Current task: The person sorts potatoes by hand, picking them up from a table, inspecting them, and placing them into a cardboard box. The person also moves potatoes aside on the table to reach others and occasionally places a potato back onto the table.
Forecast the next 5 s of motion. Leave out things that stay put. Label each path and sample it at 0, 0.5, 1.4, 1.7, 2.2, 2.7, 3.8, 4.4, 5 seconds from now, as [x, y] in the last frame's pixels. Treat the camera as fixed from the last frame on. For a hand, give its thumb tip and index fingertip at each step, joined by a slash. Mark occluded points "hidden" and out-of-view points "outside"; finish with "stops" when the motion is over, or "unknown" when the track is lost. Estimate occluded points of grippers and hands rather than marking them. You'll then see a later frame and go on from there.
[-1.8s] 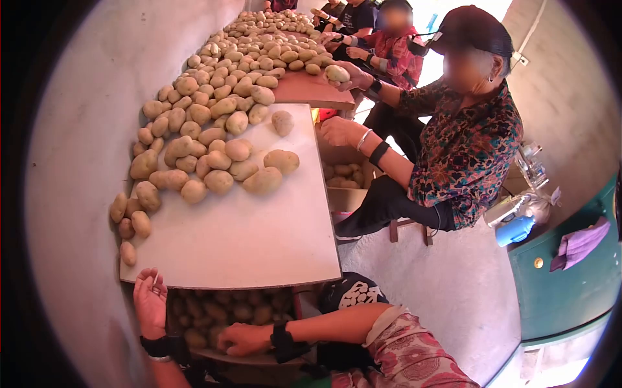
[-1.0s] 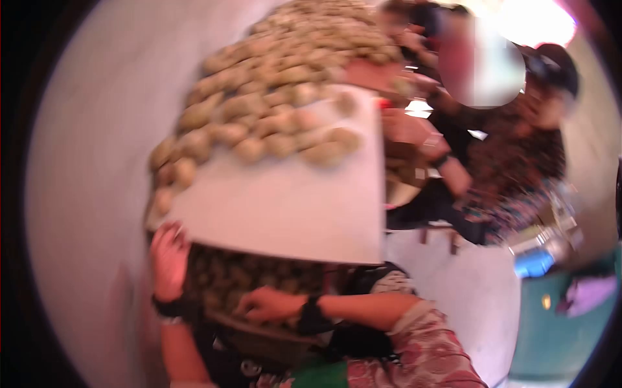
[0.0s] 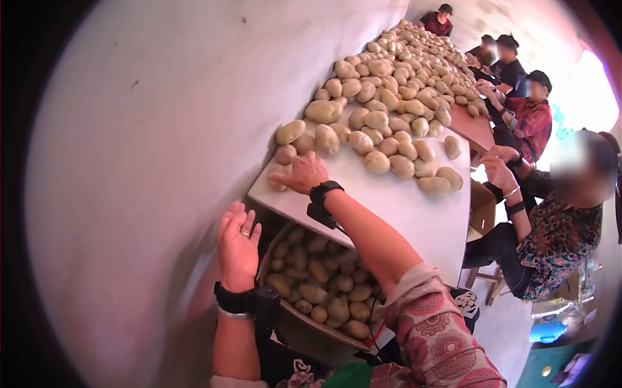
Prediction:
small oval potato: [278, 178] [290, 209] [345, 312] [333, 329] hidden hidden hidden hidden hidden
left hand: [240, 213]/[236, 200] [246, 208]/[245, 200] [247, 205]/[248, 195] [249, 204]/[249, 193] [257, 206]/[256, 196] [260, 207]/[259, 198] [245, 204]/[244, 195] [250, 195]/[247, 185] [269, 189]/[258, 170]
right hand: [274, 178]/[293, 161] [290, 224]/[300, 205] [341, 320]/[333, 306] [331, 338]/[323, 320] [357, 295]/[349, 290] [355, 298]/[344, 295] [284, 141]/[295, 127] [291, 134]/[296, 130] [297, 138]/[303, 131]

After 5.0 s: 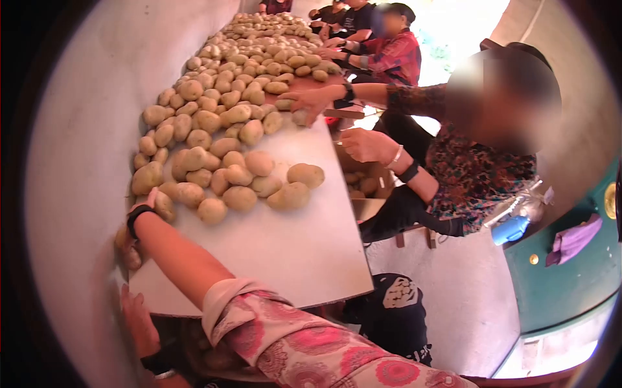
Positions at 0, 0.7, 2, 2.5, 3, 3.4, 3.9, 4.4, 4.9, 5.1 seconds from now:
small reddish potato: [132, 258] [136, 261] [204, 266] stops
long yellowish potato: [122, 239] [126, 244] [226, 263] [219, 282] [273, 317] [312, 357] [308, 362] stops
brown oval potato: hidden hidden [235, 288] [231, 283] [228, 277] [228, 277] [228, 277] [232, 267] [276, 350] hidden
large blotchy potato: [163, 206] [162, 207] [177, 249] stops
left hand: [138, 301]/[122, 285] [137, 280]/[125, 265] [214, 284]/[183, 272] [189, 294]/[176, 277] [146, 313]/[144, 298] [127, 324]/[126, 310] [128, 327]/[125, 313] [152, 312]/[149, 297] [184, 294]/[177, 280] [205, 285]/[189, 261]
right hand: [131, 233]/[136, 217] [137, 240]/[137, 228] [241, 284]/[220, 257] [223, 296]/[194, 280] [257, 350]/[241, 329] [303, 376]/[293, 363] [275, 344]/[265, 329] [236, 288]/[231, 253] [295, 362]/[267, 345] [289, 353]/[267, 338]

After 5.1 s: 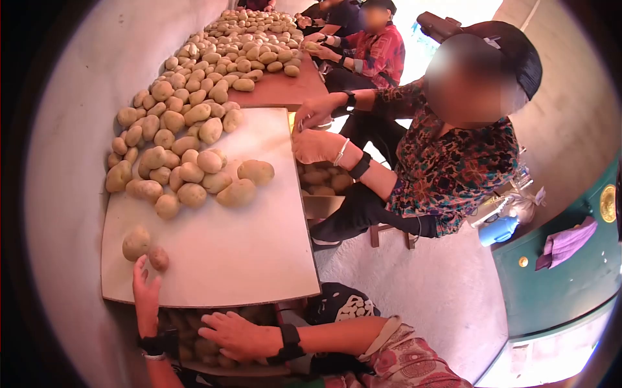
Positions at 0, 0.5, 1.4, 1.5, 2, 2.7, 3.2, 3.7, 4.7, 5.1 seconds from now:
small reddish potato: [158, 258] [171, 266] [181, 305] [182, 314] [176, 317] hidden hidden hidden hidden hidden
large blotchy potato: [136, 242] [136, 242] [136, 242] [136, 242] [136, 242] [136, 246] [197, 323] [257, 349] [263, 315] [263, 315]
left hand: [156, 278]/[144, 255] [176, 273]/[170, 252] [190, 319]/[182, 295] [191, 327]/[185, 304] [185, 323]/[178, 305] [170, 335]/[162, 315] [161, 331]/[152, 313] unknown
right hand: [227, 351]/[204, 333] [222, 347]/[212, 334] [212, 314]/[200, 301] [211, 312]/[199, 299] [191, 308]/[174, 287] [141, 257]/[130, 243] [209, 339]/[185, 321] [267, 362]/[243, 349] outside/[379, 347] [444, 336]/[432, 320]

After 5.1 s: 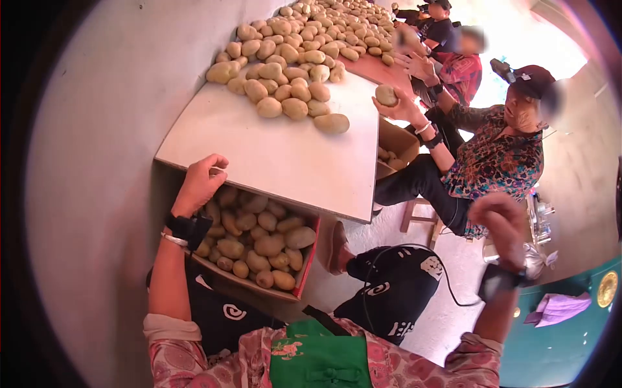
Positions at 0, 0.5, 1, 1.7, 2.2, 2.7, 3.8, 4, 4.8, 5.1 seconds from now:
large blotchy potato: [300, 237] [300, 237] [300, 237] [300, 237] [300, 237] [300, 237] hidden hidden [349, 152] [345, 157]
left hand: [223, 175]/[224, 165] [212, 177]/[213, 167] [213, 181]/[214, 172] [233, 171]/[233, 159] [243, 165]/[245, 153] [245, 164]/[248, 150] [236, 160]/[238, 147] [242, 155]/[242, 143] [253, 166]/[253, 153] [252, 171]/[253, 159]
right hand: [490, 211]/[483, 198] [407, 191]/[398, 180] [320, 234]/[312, 226] [331, 141]/[340, 118] [288, 235]/[286, 233] [289, 234]/[288, 232] [288, 223]/[287, 216] [278, 237]/[266, 218] [364, 142]/[371, 125] [358, 154]/[368, 134]

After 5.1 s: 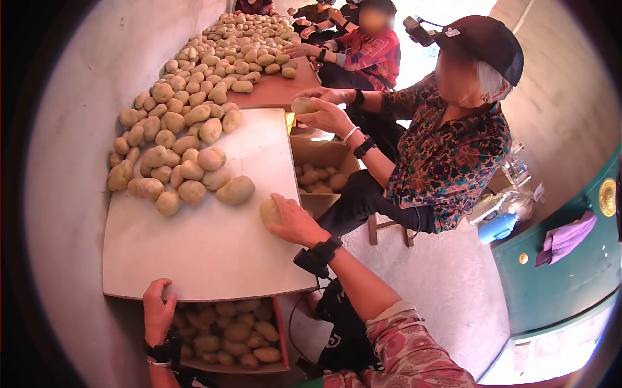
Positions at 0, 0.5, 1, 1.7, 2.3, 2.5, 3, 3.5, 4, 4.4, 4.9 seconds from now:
large blotchy potato: [271, 212] [282, 227] [282, 241] [291, 240] stops
slim yellow potato: hidden hidden hidden hidden hidden hidden [248, 362] [241, 243] [245, 232] stops
left hand: [173, 297]/[168, 284] [186, 318]/[179, 305] [195, 333]/[187, 320] [214, 363]/[204, 351] [191, 359]/[180, 348] [187, 354]/[177, 342] [181, 346]/[172, 333] [178, 328]/[171, 314] [180, 330]/[172, 317] [172, 332]/[164, 317] [158, 332]/[150, 319]
right hand: [270, 226]/[275, 193] [283, 251]/[286, 211] [288, 265]/[282, 230] [286, 377]/[265, 370] [260, 337]/[246, 323] [258, 331]/[250, 317] [258, 368]/[242, 354] [244, 256]/[235, 231] [232, 276]/[221, 260] [269, 366]/[263, 363] [262, 345]/[252, 342]

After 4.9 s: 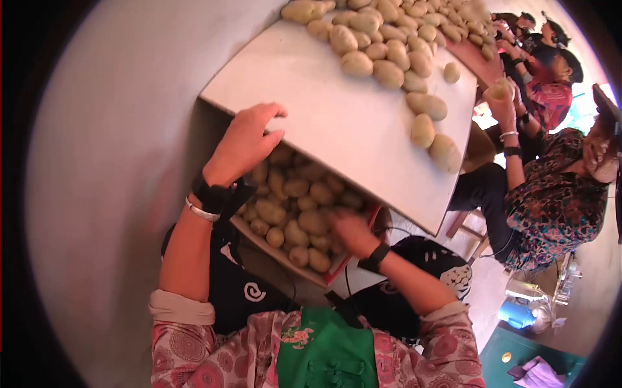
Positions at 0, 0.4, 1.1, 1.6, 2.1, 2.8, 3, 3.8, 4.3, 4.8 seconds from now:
brown oval potato: [313, 221] [313, 223] [311, 219] [425, 163] [427, 161] [426, 141] stops
left hand: [280, 132]/[282, 116] [278, 129]/[281, 111] [284, 132]/[288, 112] [293, 138]/[297, 118] [298, 143]/[301, 124] [294, 129]/[297, 111] [293, 123]/[297, 106] [288, 128]/[291, 111] [287, 121]/[289, 104] [293, 118]/[296, 102]
right hand: [337, 233]/[330, 223] [327, 237]/[318, 212] [330, 239]/[327, 197] [424, 183]/[440, 146] [422, 178]/[449, 137] [413, 166]/[437, 114] [345, 205]/[340, 171] [311, 231]/[308, 225] [316, 231]/[315, 218] [454, 179]/[462, 164]

